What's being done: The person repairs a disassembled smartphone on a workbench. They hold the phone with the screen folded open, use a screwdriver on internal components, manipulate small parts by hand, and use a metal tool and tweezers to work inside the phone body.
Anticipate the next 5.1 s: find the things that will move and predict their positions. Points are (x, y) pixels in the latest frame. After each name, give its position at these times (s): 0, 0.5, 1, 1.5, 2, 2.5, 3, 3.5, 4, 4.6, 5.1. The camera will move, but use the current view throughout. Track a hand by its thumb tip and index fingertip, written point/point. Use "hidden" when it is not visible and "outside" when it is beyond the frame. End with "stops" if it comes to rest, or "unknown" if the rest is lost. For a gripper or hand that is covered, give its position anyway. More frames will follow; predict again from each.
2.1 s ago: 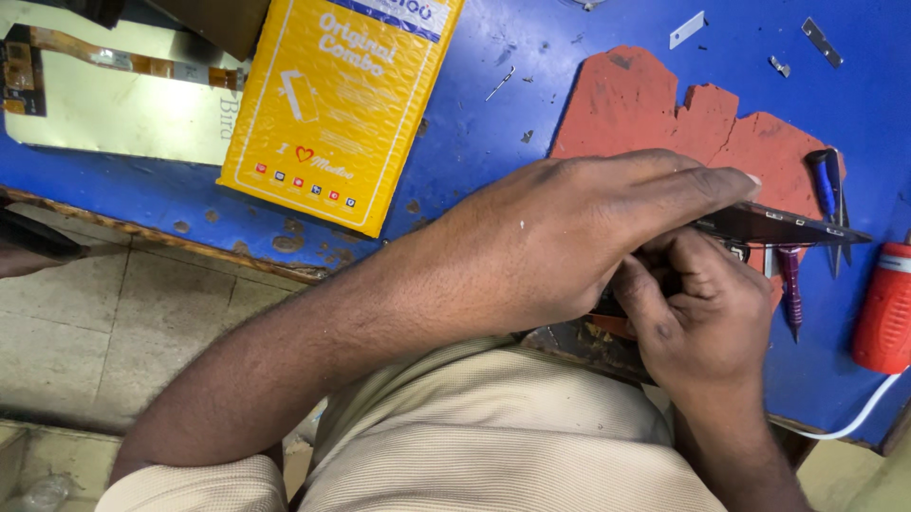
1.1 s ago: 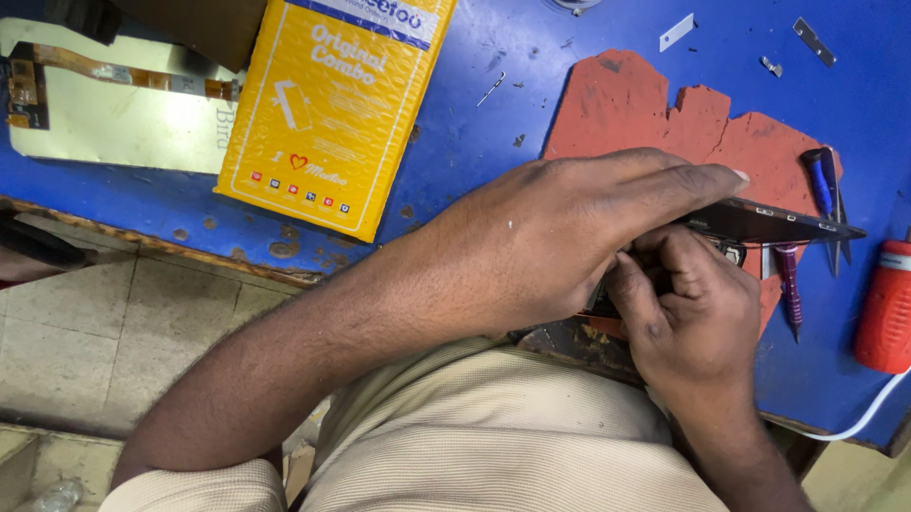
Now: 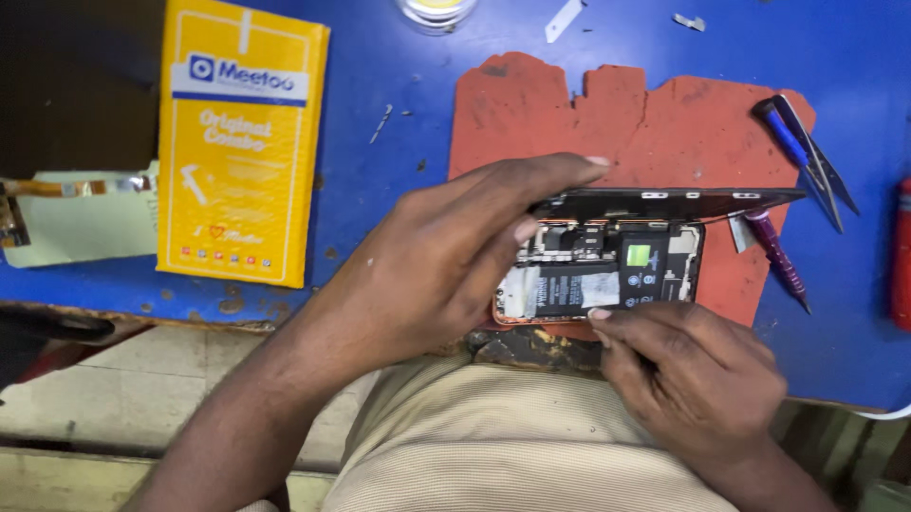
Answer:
opened smartphone with black screen: (612, 249) (636, 245) (629, 242) (626, 242) (626, 243) (627, 245) (613, 245) (606, 243) (605, 250) (628, 244) (628, 247)
left hand: (539, 223)/(584, 165) (524, 217)/(576, 172) (507, 224)/(577, 172) (495, 232)/(579, 174) (492, 235)/(577, 178) (501, 227)/(574, 172) (508, 227)/(579, 167) (523, 231)/(585, 165) (524, 232)/(581, 164) (517, 211)/(579, 146) (520, 211)/(578, 146)
right hand: (612, 324)/(614, 315) (696, 327)/(670, 287) (675, 358)/(621, 276) (692, 346)/(623, 272) (685, 344)/(618, 272) (688, 314)/(693, 290) (614, 266)/(657, 274) (626, 290)/(627, 282) (641, 254)/(682, 260) (740, 275)/(795, 287) (701, 300)/(712, 288)

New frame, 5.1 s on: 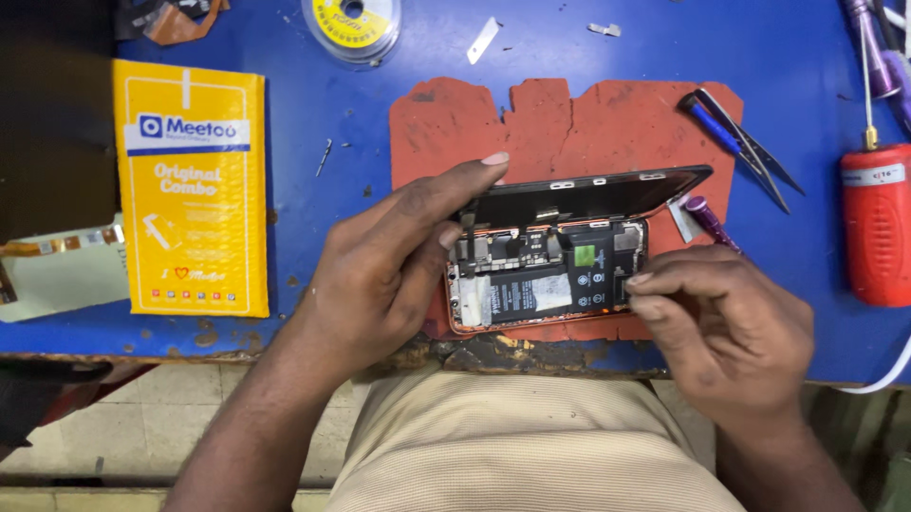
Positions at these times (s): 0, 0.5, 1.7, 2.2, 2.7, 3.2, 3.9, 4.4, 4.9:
opened smartphone with black screen: (552, 250) (519, 240) (518, 252) (523, 255) (543, 254) (546, 249) (554, 244) (541, 254) (510, 252)
metal tweezers: (749, 146) (749, 146) (749, 146) (749, 146) (749, 146) (749, 146) (749, 146) (755, 132) (610, 285)
left hand: (453, 226)/(490, 162) (448, 235)/(472, 169) (436, 258)/(483, 177) (440, 246)/(484, 170) (437, 240)/(474, 188) (443, 249)/(475, 198) (440, 235)/(478, 179) (435, 250)/(474, 188) (446, 256)/(467, 179)
right hand: (642, 292)/(652, 279) (523, 270)/(507, 261) (587, 351)/(534, 264) (621, 343)/(591, 299) (667, 189)/(700, 148) (682, 185)/(701, 150) (856, 197)/(853, 187) (751, 178)/(784, 137) (625, 315)/(636, 309)

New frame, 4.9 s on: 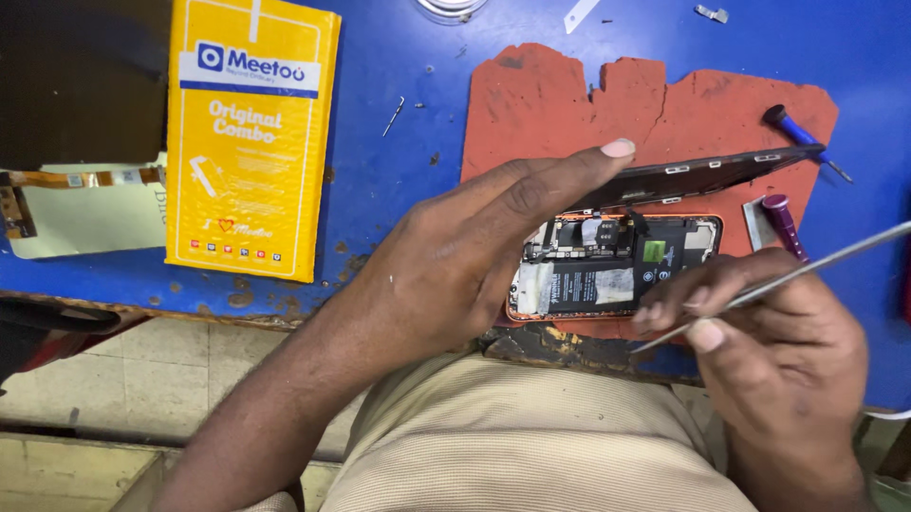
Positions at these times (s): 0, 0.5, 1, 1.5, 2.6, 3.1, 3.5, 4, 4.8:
opened smartphone with black screen: (619, 239) (603, 232) (621, 232) (631, 226) (632, 220) (628, 227) (629, 238) (624, 249) (597, 239)
metal tweezers: (776, 284) (681, 282) (730, 335) (667, 319) (692, 276) (764, 261) (810, 267) (792, 345) (616, 309)
left hand: (528, 237)/(604, 151) (511, 260)/(595, 145) (575, 287)/(597, 151) (581, 295)/(603, 154) (530, 258)/(606, 160) (538, 265)/(610, 153) (541, 272)/(625, 152) (548, 286)/(624, 160) (502, 287)/(607, 163)
right hand: (708, 319)/(719, 314) (761, 319)/(671, 342) (656, 337)/(686, 318) (593, 308)/(627, 298) (611, 295)/(623, 282) (700, 340)/(673, 331) (799, 373)/(752, 345) (707, 359)/(697, 344) (610, 355)/(577, 266)

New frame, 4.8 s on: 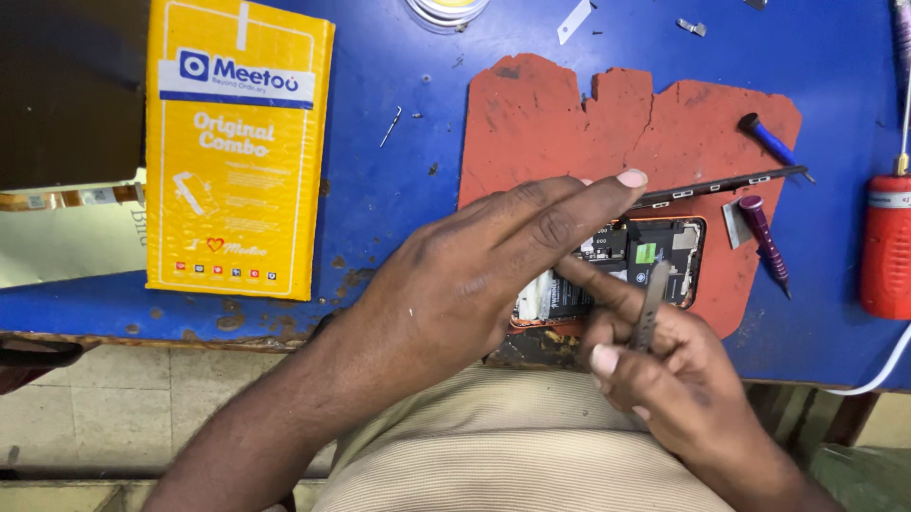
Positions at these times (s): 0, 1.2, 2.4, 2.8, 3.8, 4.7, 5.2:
opened smartphone with black screen: (612, 246) (620, 241) (623, 242) (623, 245) (622, 226) stops
metal tweezers: (648, 316) (650, 304) (642, 310) (695, 335) (593, 280) stops
left hand: (512, 294)/(630, 175) (516, 294)/(633, 169) (512, 276)/(632, 177) (516, 283)/(638, 170) (515, 280)/(631, 174) (508, 282)/(625, 182) (516, 278)/(637, 175)
right hand: (613, 354)/(573, 268) (631, 347)/(567, 275) (614, 355)/(566, 278) (604, 343)/(608, 311) (572, 289)/(583, 248) stops

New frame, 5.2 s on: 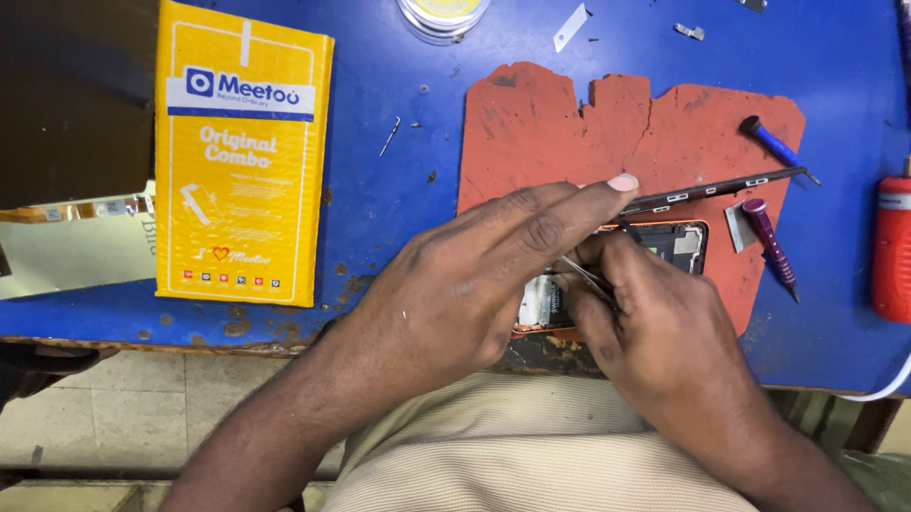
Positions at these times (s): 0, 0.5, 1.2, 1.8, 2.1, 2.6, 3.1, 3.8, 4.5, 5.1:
opened smartphone with black screen: (618, 229) (613, 234) (629, 229) (617, 247) (618, 250) (621, 252) (622, 254) (623, 250) (640, 263) (629, 260)
metal tweezers: (595, 282) (590, 284) (581, 277) (656, 295) (640, 327) (614, 345) (617, 342) (640, 327) (802, 295) outside
left hand: (513, 283)/(626, 181) (509, 283)/(618, 183) (510, 283)/(621, 181) (515, 280)/(624, 178) (518, 277)/(624, 175) (513, 275)/(613, 185) (511, 277)/(606, 197) (512, 273)/(623, 178) (525, 251)/(580, 174) (522, 250)/(572, 155)
right hand: (574, 291)/(586, 256) (572, 298)/(578, 264) (567, 289)/(580, 241) (616, 315)/(599, 286) (613, 353)/(570, 284) (586, 378)/(564, 284) (594, 386)/(560, 280) (629, 364)/(580, 300) (849, 302)/(806, 336) outside/(887, 325)

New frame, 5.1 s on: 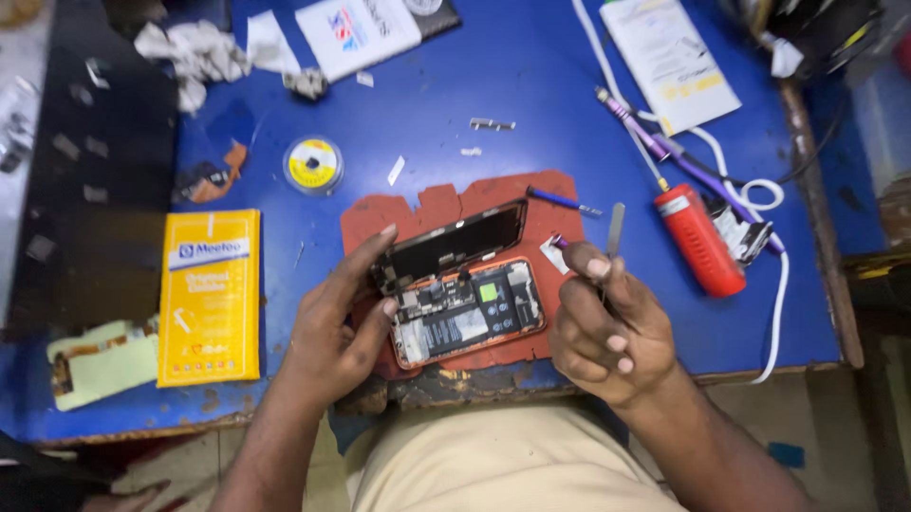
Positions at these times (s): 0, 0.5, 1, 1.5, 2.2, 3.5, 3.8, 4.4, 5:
opened smartphone with black screen: (461, 292) (459, 294) (455, 282) (459, 291) (457, 289) (460, 288) (454, 285) (432, 272) (427, 266)
metal tweezers: (612, 253) (648, 240) (662, 246) (671, 200) (641, 181) (734, 301) (698, 359) (545, 340) (508, 332)
left hand: (388, 303)/(385, 233) (388, 305)/(380, 232) (388, 288)/(384, 218) (394, 299)/(387, 228) (401, 298)/(386, 223) (399, 313)/(384, 241) (398, 310)/(387, 239) (377, 317)/(386, 238) (377, 335)/(388, 243)
right hand: (624, 267)/(606, 283) (659, 251)/(661, 287) (633, 251)/(626, 259) (682, 196)/(649, 213) (646, 175)/(597, 171) (689, 306)/(685, 307) (769, 324)/(694, 350) (510, 357)/(515, 331) (474, 335)/(480, 320)

